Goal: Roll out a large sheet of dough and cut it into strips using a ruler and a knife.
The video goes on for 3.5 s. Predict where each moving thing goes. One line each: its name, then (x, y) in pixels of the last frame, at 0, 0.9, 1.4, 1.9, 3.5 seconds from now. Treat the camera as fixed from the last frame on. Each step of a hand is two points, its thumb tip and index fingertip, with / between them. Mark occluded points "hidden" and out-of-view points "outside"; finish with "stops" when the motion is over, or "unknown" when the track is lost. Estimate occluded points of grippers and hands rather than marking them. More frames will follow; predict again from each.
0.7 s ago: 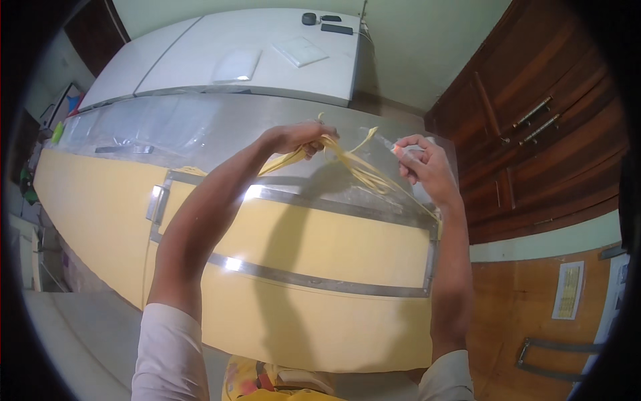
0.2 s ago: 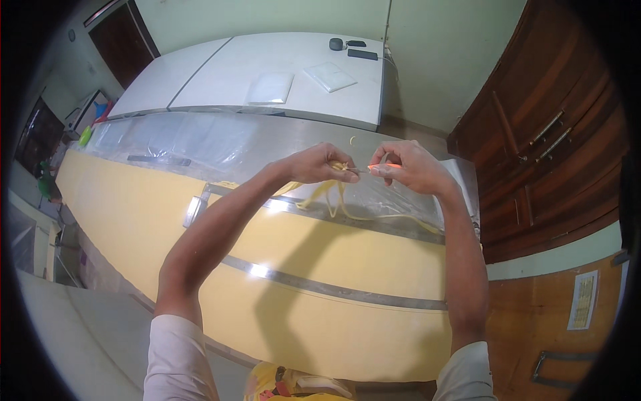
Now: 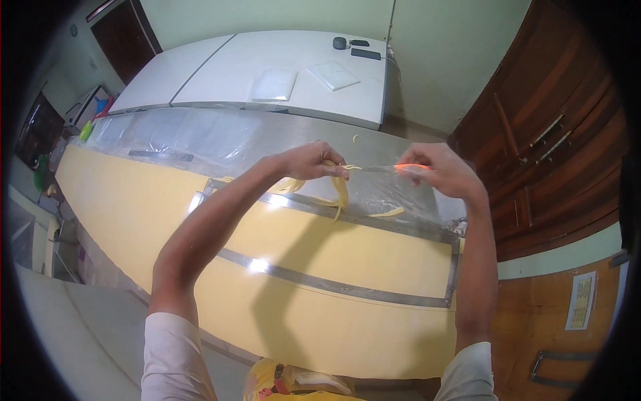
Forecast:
small knife with orange handle: (397, 168) (135, 149) (60, 237) (72, 254) (85, 211)
bunch of yellow dough strips: (322, 180) (73, 176) (86, 263) (96, 285) hidden
right hand: (404, 169)/(408, 169) (122, 166)/(127, 159) (68, 249)/(67, 237) (79, 265)/(81, 259) (87, 214)/(87, 220)

